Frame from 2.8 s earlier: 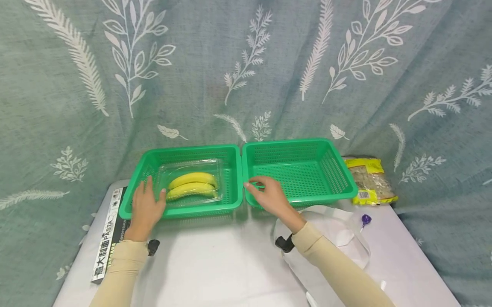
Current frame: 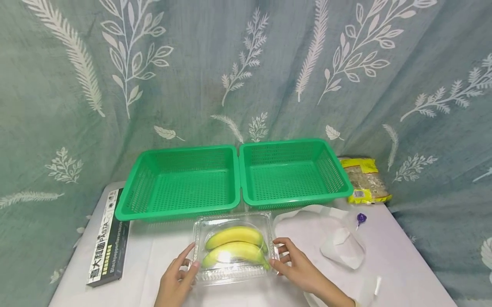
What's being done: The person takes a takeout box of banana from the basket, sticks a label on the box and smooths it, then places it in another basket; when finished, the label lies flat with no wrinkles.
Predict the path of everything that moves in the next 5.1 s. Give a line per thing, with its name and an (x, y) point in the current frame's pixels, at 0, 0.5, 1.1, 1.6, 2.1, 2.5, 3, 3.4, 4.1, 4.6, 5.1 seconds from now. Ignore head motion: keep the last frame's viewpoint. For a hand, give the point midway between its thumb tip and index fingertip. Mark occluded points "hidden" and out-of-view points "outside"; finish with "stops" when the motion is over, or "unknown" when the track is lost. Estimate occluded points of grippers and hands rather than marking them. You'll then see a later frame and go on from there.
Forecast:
white banana sticker label: hidden hidden hidden (309, 284) (309, 282) (308, 282) (308, 286) (311, 294) (288, 264) (258, 248) (245, 236)
left hand: (188, 249) (176, 244) (252, 267) (284, 284) (290, 280) (288, 279) (287, 282) (287, 284) (282, 270) (247, 243) (228, 228)
right hand: (262, 249) (277, 249) (296, 287) (294, 269) (295, 266) (298, 271) (300, 281) (306, 291) (278, 257) (254, 244) (244, 237)

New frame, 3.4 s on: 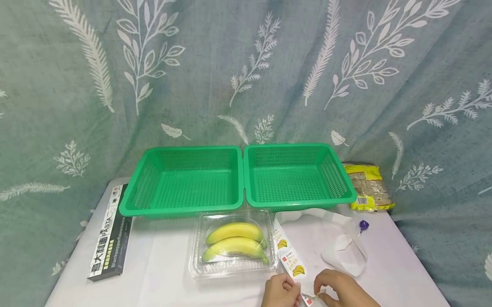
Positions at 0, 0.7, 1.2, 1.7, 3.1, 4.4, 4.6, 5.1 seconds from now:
white banana sticker label: (312, 298) (292, 267) (261, 249) (249, 237) (237, 234) (237, 231) (236, 232) (234, 234)
left hand: (289, 287) (285, 273) (251, 244) (232, 228) (229, 234) (224, 236) stops
right hand: (308, 295) (282, 260) (257, 245) (248, 238) (233, 231) (227, 222) stops

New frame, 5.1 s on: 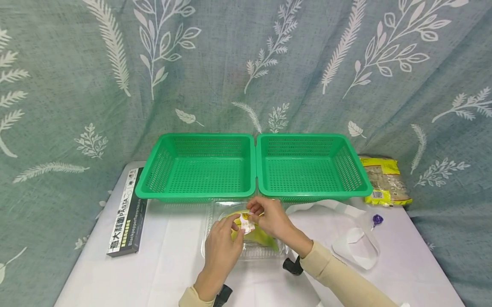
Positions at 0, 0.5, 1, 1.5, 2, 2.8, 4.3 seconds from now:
left hand: (232, 223) (233, 222) (236, 226) (239, 229) (241, 230) (246, 231) (240, 219)
right hand: (240, 213) (241, 211) (239, 213) (240, 211) (237, 212) (238, 213) (240, 232)

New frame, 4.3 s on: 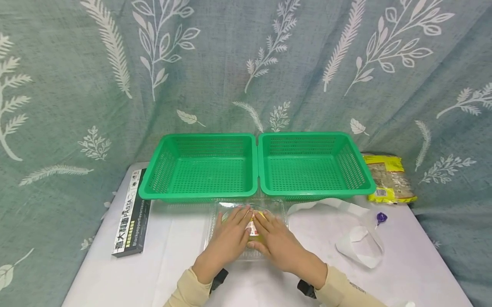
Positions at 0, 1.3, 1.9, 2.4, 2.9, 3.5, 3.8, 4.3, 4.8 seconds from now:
clear plastic box of bananas: (248, 229) (248, 229) (248, 229) (248, 229) (249, 228) (248, 229) (248, 230) (250, 234) (268, 213)
white banana sticker label: (253, 226) (251, 223) (252, 222) (253, 222) (252, 222) (252, 223) (252, 223) (255, 231) (272, 210)
right hand: (242, 231) (239, 239) (239, 243) (239, 246) (270, 221) (272, 223) (272, 223) (276, 230) (300, 212)

